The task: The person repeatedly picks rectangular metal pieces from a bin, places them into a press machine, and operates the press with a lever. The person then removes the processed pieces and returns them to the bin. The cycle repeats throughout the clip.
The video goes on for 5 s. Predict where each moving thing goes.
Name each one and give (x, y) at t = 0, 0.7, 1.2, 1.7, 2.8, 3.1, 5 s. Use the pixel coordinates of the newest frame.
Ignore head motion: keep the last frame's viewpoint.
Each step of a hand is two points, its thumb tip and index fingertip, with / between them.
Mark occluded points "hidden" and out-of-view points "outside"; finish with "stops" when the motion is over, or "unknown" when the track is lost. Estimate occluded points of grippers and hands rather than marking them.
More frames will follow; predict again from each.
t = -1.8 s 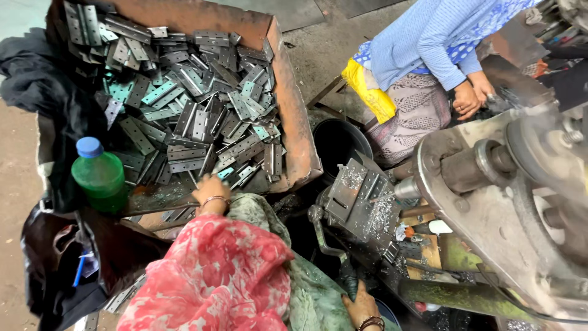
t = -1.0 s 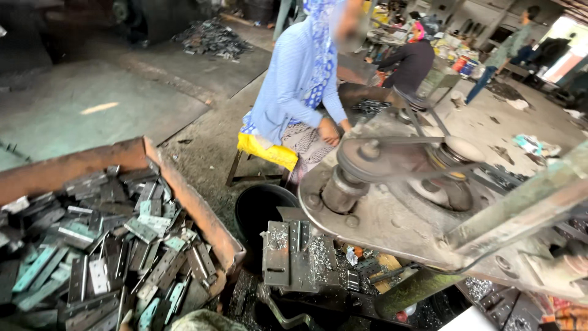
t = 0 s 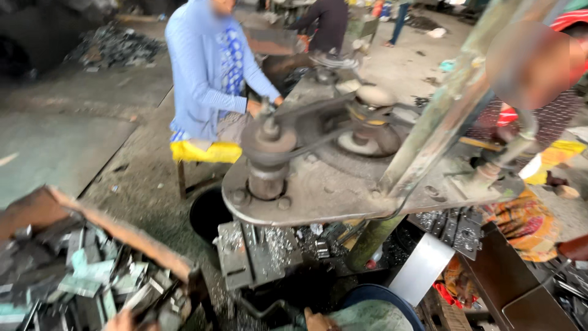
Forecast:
bent metal lever with black grip: (280, 307) (298, 313) (298, 311) hidden hidden hidden (286, 308)
right hand: outside/(306, 313) outside/(311, 306) (311, 330)/(315, 304) (288, 296)/(280, 260) (287, 305)/(279, 264) (268, 301)/(262, 268) (437, 256)/(434, 232)

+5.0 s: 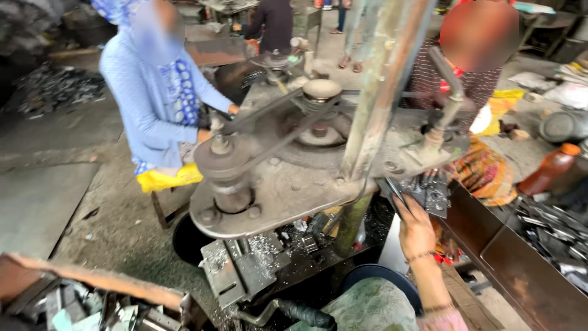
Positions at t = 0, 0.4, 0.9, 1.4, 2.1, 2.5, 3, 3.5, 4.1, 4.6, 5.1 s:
bent metal lever with black grip: (283, 306) (283, 306) (288, 303) (293, 301) (303, 308) (303, 308) (304, 309) (305, 309) (302, 310) (299, 311) hidden
steel hinge with holes: (241, 247) (241, 247) (241, 247) (241, 247) (225, 233) hidden hidden hidden hidden hidden hidden
steel hinge with holes: (394, 193) (306, 267) (250, 268) (244, 263) (239, 257) (237, 254) (231, 247) (227, 241) (229, 240) hidden hidden
left hand: (220, 322)/(212, 312) outside (243, 322)/(231, 306) (255, 280)/(249, 276) (249, 275)/(244, 271) (246, 274)/(241, 265) (240, 262)/(237, 259) (235, 255)/(232, 250) (236, 252)/(231, 247) (260, 297)/(254, 286) (246, 278)/(242, 271)
right hand: (406, 218)/(398, 198) (328, 271)/(311, 259) (272, 295)/(255, 279) (312, 323)/(300, 289) (317, 325)/(310, 297) outside/(307, 307) outside/(310, 302) (315, 326)/(310, 297) (313, 327)/(308, 297) (309, 324)/(307, 299) (283, 267)/(283, 258)

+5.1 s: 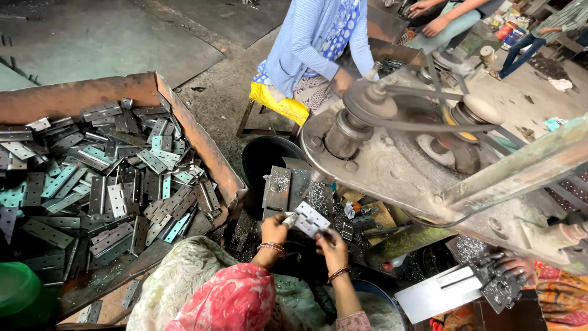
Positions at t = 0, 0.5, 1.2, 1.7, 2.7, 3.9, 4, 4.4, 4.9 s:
bent metal lever with black grip: hidden hidden hidden hidden (311, 277) hidden hidden (304, 252) (310, 260)
steel hinge with holes: (311, 221) (297, 212) (295, 204) (298, 195) (300, 187) (300, 182) stops
left hand: (294, 217)/(293, 210) (286, 221)/(289, 202) (293, 223)/(291, 216) (294, 213)/(293, 207) (297, 203)/(294, 198) (297, 203)/(297, 194) (294, 208)/(295, 197) (198, 210)/(193, 195) (179, 201)/(176, 188)
right hand: (320, 234)/(324, 228) (299, 242)/(296, 221) (304, 300)/(312, 274) (304, 300)/(316, 276) (312, 292)/(322, 268) (300, 296)/(312, 269) (303, 295)/(315, 265) (322, 291)/(328, 259) (319, 289)/(327, 260)

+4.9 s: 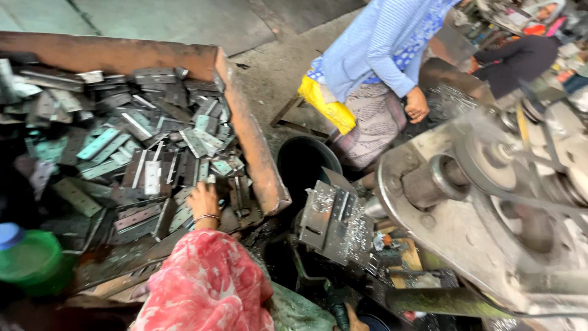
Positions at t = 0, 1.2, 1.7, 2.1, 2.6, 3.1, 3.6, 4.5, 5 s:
bent metal lever with black grip: (326, 285) (331, 306) (331, 308) (311, 307) (324, 307) hidden hidden hidden (325, 306)
steel hinge with holes: (198, 188) (334, 236) (333, 231) (337, 222) (338, 214) (341, 211) (340, 210) (346, 205) hidden
left hand: (210, 193)/(210, 178) (333, 266)/(337, 247) (334, 258)/(336, 241) (337, 250)/(339, 233) (328, 245)/(325, 239) (331, 239)/(328, 232) (334, 230)/(331, 226) (342, 217)/(340, 208) (327, 266)/(327, 245)
right hand: (330, 320)/(343, 290) (325, 326)/(340, 298) (327, 327)/(340, 300) outside/(327, 307) (319, 329)/(333, 306) (311, 328)/(328, 304) (307, 326)/(322, 307) (305, 325)/(321, 310) (323, 321)/(337, 306)

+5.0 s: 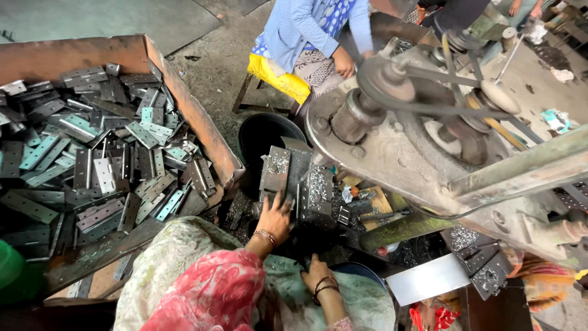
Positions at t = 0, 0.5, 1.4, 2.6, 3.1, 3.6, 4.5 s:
steel hinge with holes: hidden (293, 205) (299, 200) (294, 188) (296, 179) (296, 177) (299, 166)
left hand: (293, 221)/(291, 203) (292, 210)/(294, 197) (293, 218)/(291, 207) (292, 208)/(290, 199) (292, 197)/(292, 191) (293, 199)/(291, 195) (295, 187)/(294, 181)
right hand: (303, 273)/(315, 258) (307, 243)/(318, 229) (303, 242)/(307, 216) (292, 277)/(306, 254) (303, 278)/(313, 256) (304, 276)/(315, 253) (297, 276)/(310, 256)

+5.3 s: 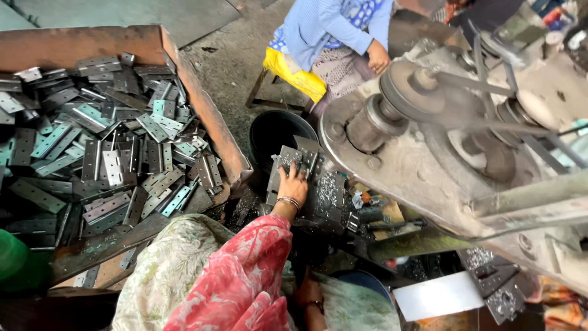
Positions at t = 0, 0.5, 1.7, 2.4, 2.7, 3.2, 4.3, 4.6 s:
bent metal lever with black grip: hidden (305, 241) (310, 245) (304, 245) (312, 257) (308, 264) (307, 271) (300, 271)
steel hinge with holes: hidden hidden hidden (199, 171) (304, 193) (304, 198) (305, 186) (305, 185)
left hand: (308, 184)/(306, 176) (247, 192)/(249, 174) (147, 205)/(141, 187) (209, 178)/(183, 158) (308, 225)/(309, 202) (302, 232)/(306, 213) (305, 211)/(308, 195) (304, 212)/(308, 196)
right hand: (293, 283)/(310, 260) (308, 282)/(323, 251) (320, 282)/(331, 253) (314, 282)/(326, 255) (312, 282)/(323, 254) (307, 283)/(320, 255) (306, 286)/(319, 261) (298, 285)/(313, 260)

